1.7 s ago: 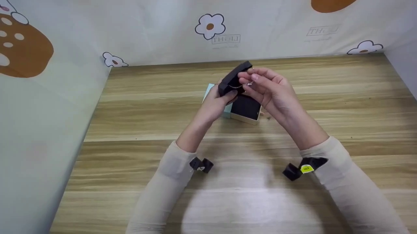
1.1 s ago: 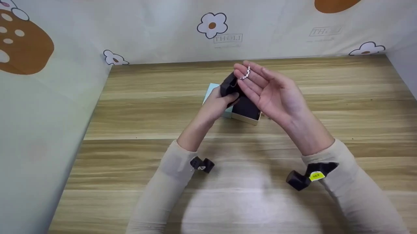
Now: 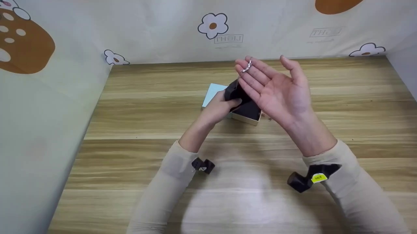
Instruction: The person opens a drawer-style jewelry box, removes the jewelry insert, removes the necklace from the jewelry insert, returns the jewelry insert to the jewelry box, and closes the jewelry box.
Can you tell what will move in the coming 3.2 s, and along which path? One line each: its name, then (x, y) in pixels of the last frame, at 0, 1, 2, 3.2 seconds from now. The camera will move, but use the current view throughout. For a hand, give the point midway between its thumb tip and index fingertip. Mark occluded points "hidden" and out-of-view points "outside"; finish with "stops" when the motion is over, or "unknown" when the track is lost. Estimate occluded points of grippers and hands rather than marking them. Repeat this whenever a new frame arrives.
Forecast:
black foam jewelry insert: (235, 93) (242, 98) (253, 107) (237, 103)
thin necklace with silver pendant: (248, 68) (250, 64) (258, 58) (309, 46)
left hand: (239, 99) (244, 103) (252, 115) (234, 112)
right hand: (259, 59) (264, 57) (274, 52) (329, 41)

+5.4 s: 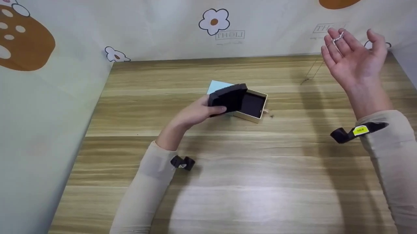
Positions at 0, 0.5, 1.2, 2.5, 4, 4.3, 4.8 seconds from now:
thin necklace with silver pendant: (336, 40) (332, 55) (335, 67) (320, 86) (319, 87) (318, 87) (315, 86)
right hand: (353, 33) (348, 48) (350, 59) (330, 86) (332, 95) (329, 92) (316, 89)

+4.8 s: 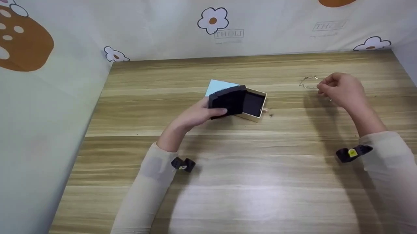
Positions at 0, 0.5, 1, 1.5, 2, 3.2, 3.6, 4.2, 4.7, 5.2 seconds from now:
black foam jewelry insert: (228, 101) (229, 102) (233, 103) (239, 104) (243, 107) (243, 108) (247, 102) (253, 97) stops
left hand: (225, 106) (227, 107) (231, 109) (236, 110) (239, 113) (238, 114) (238, 111) (233, 110) (231, 109) (230, 110)
right hand: (316, 88) (306, 88) (297, 88) (283, 92) (261, 97) (249, 102) (253, 97) (258, 93) stops

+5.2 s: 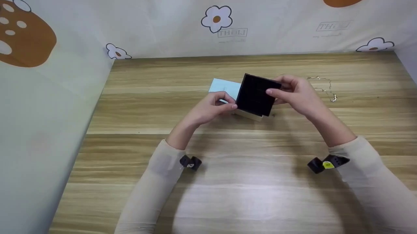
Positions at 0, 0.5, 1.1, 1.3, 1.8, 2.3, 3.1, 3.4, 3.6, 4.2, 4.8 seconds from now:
black foam jewelry insert: (258, 95) (259, 94) (263, 93) (263, 92) (261, 98) (254, 100) (252, 100) (252, 100) (253, 99) (251, 100) (249, 100)
tan jewelry box drawer: (249, 114) (249, 114) (249, 114) (249, 114) (249, 114) (249, 114) (250, 109) (251, 108) stops
left hand: (233, 109) (230, 105) (227, 103) (225, 106) (224, 109) stops
right hand: (264, 92) (266, 91) (269, 91) (269, 91) (268, 92) (265, 95) (261, 103) (260, 103) (258, 102) (252, 108) (251, 111)

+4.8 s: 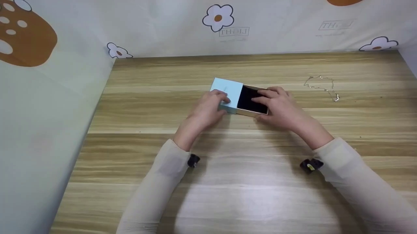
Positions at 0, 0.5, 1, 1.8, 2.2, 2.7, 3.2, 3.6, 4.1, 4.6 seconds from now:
black foam jewelry insert: (251, 100) (249, 98) (247, 99) (251, 100) (250, 100) (249, 99) (248, 100) (247, 99) (243, 98) (242, 97)
tan jewelry box drawer: (251, 105) (251, 106) (250, 106) (251, 104) (249, 103) (249, 102) (248, 102) (247, 102) (243, 101) (242, 99)
right hand: (252, 111) (245, 112) (244, 110) (256, 104) (254, 103) (252, 102) (250, 101) (248, 101) (240, 99) (238, 99)

